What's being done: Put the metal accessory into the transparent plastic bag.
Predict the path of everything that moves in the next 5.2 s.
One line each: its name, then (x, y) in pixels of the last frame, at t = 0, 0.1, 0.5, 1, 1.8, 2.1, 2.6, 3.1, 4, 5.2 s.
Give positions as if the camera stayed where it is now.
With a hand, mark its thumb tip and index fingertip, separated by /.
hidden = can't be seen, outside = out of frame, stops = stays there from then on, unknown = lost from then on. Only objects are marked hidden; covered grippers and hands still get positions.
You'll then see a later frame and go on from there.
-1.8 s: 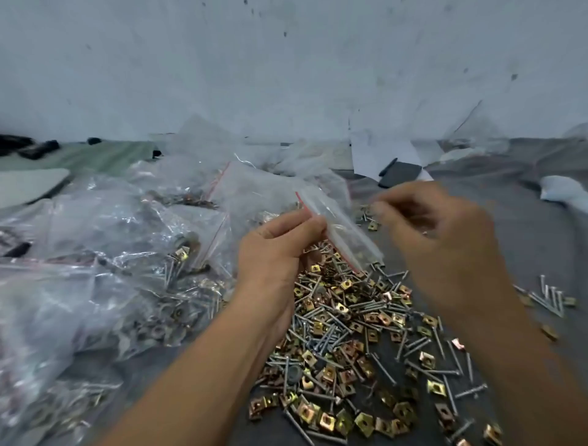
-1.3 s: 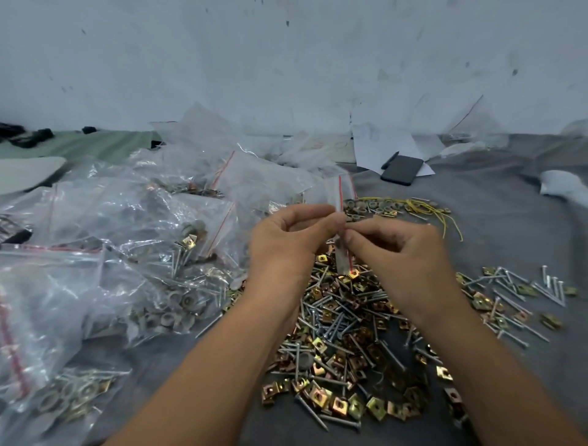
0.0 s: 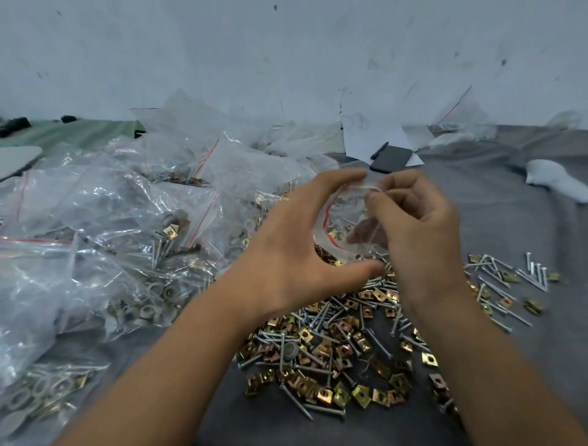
small clear zip bag with red seal: (351, 223) (354, 225) (334, 210) (144, 131) (280, 190) (281, 190) (332, 213) (330, 219) (287, 204) (284, 200)
left hand: (373, 265)/(362, 182) (369, 270)/(362, 180) (383, 252)/(348, 172) (211, 118)/(146, 101) (296, 208)/(267, 144) (295, 206)/(268, 143) (355, 247)/(339, 164) (363, 238)/(338, 164) (302, 215)/(281, 160) (299, 211)/(277, 157)
right hand: (370, 195)/(376, 194) (370, 198)/(374, 196) (363, 194)/(363, 194) (369, 245)/(365, 240) (327, 270)/(320, 263) (329, 247)/(329, 250) (384, 188)/(374, 180) (336, 197)/(342, 178) (348, 312)/(353, 297) (354, 257)/(355, 250)

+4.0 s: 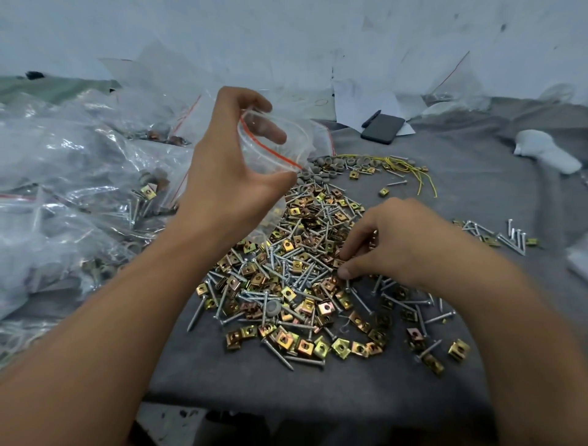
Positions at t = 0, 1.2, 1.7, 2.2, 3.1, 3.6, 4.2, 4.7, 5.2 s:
small clear zip bag with red seal: (271, 161) (267, 156) (318, 169) (318, 177) (260, 148) (262, 150) (275, 150) (325, 173) (270, 151)
brass square clip nuts: hidden hidden hidden hidden hidden hidden (327, 191) (353, 144) hidden
left hand: (286, 173)/(264, 111) (283, 168)/(260, 108) (351, 189)/(333, 114) (347, 197)/(322, 119) (281, 161)/(246, 102) (292, 157)/(253, 100) (296, 174)/(270, 99) (356, 194)/(336, 115) (298, 158)/(261, 104)
right hand: (332, 273)/(337, 258) (339, 217)/(341, 210) (373, 164)/(363, 144) (339, 138)/(340, 127) (341, 214)/(346, 208) (312, 230)/(297, 221) (330, 186)/(331, 167) (356, 147)/(369, 125) (371, 207)/(371, 204)

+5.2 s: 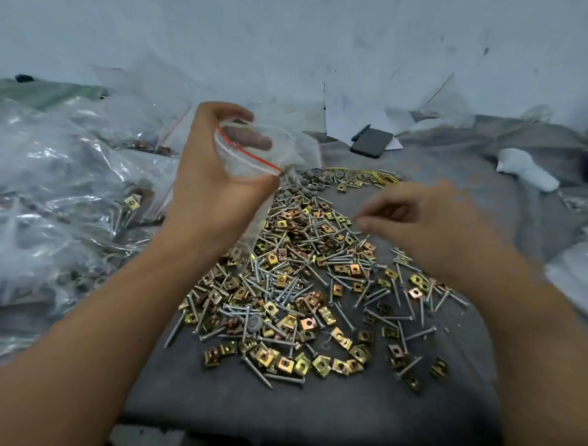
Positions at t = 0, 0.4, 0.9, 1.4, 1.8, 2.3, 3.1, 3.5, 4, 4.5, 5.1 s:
small clear zip bag with red seal: (255, 166) (247, 164) (252, 167) (252, 167) (301, 182) (292, 178) (278, 171) (273, 171) (308, 203) (263, 174) (252, 170)
silver screws: hidden hidden hidden (349, 186) (342, 158) hidden hidden hidden hidden hidden hidden
left hand: (283, 174)/(247, 120) (272, 169)/(237, 120) (271, 176)/(244, 127) (270, 176)/(246, 125) (321, 215)/(301, 144) (312, 199)/(288, 137) (298, 184)/(271, 132) (296, 184)/(270, 128) (340, 227)/(326, 157) (287, 182)/(260, 129) (275, 175)/(252, 128)
right hand: (355, 223)/(354, 220) (337, 258)/(335, 244) (334, 254)/(342, 264) (357, 194)/(344, 199) (347, 170)/(346, 159) (363, 161)/(348, 156) (306, 270)/(321, 274) (312, 267)/(329, 275) (318, 188)/(321, 184) (374, 292)/(366, 276) (353, 282)/(363, 276)

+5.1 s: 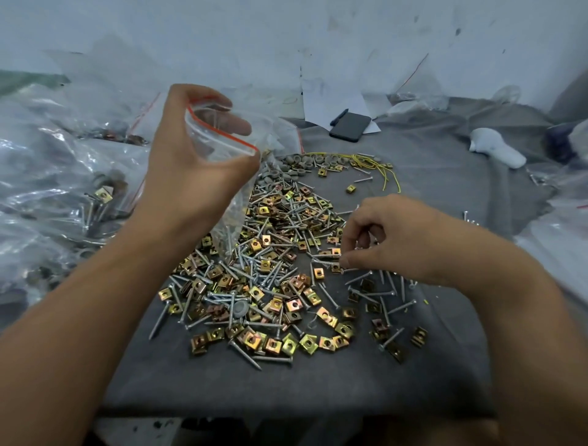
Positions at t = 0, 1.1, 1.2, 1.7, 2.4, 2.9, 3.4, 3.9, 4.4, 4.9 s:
small clear zip bag with red seal: (228, 154) (241, 154) (241, 154) (246, 156) (280, 180) (239, 155) (233, 149) (236, 147) (233, 146) (227, 141)
left hand: (252, 158)/(224, 110) (265, 164)/(240, 117) (264, 164)/(240, 118) (267, 169)/(246, 119) (307, 201)/(292, 138) (270, 167)/(241, 111) (255, 160)/(230, 105) (259, 154)/(228, 100) (255, 155)/(231, 103) (254, 147)/(223, 98)
right hand: (335, 262)/(344, 256) (323, 252)/(322, 250) (321, 252)/(322, 251) (313, 244)/(319, 252) (290, 166)/(292, 152) (349, 153)/(346, 157) (323, 149)/(310, 151) (326, 156)/(314, 151) (331, 161)/(325, 155) (377, 142)/(375, 139)

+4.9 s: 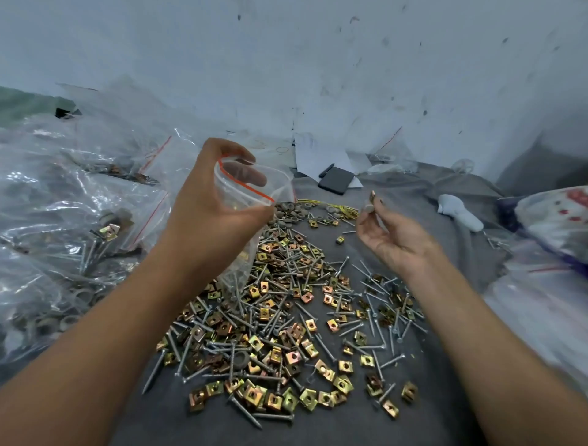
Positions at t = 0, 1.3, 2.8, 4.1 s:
small clear zip bag with red seal: (248, 197) (329, 249) (280, 207) (253, 191)
grey round screw caps: (370, 211) (384, 232) hidden hidden
single silver screw: hidden (368, 211) (395, 132) hidden
left hand: (272, 204)/(249, 160) (342, 280)/(336, 217) (305, 221)/(271, 179) (276, 195)/(250, 165)
right hand: (370, 204)/(367, 201) (395, 224)/(361, 206) (370, 150)/(357, 167) (325, 208)/(317, 209)

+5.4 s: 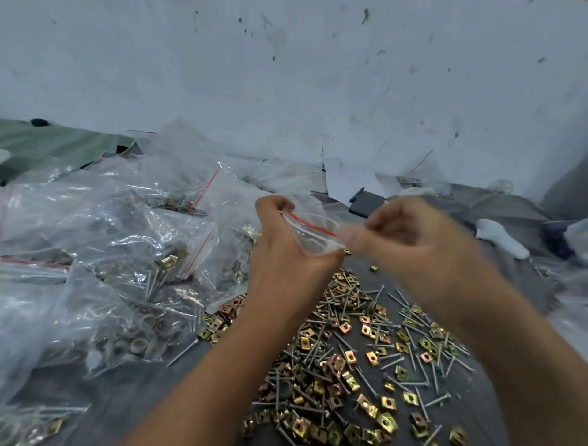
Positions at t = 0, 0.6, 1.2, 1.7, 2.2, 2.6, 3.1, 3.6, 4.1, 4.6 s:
small clear zip bag with red seal: (312, 235) (360, 264) (360, 281) (368, 280) (367, 284) (365, 284) (364, 286) (362, 286) (364, 286) (384, 279)
left hand: (344, 249)/(296, 205) (333, 229)/(332, 221) (325, 249)/(323, 237) (332, 244)/(328, 240) (353, 253)/(347, 243) (354, 253)/(345, 247) (368, 253)/(355, 244) (366, 252)/(358, 245) (366, 256)/(356, 249) (343, 236)/(329, 228)
right hand: (347, 228)/(362, 225) (416, 235)/(422, 211) (406, 242)/(408, 233) (409, 246)/(404, 235) (389, 253)/(383, 246) (387, 256)/(383, 249) (380, 257)/(375, 246) (382, 254)/(375, 246) (392, 252)/(385, 246) (427, 236)/(421, 234)

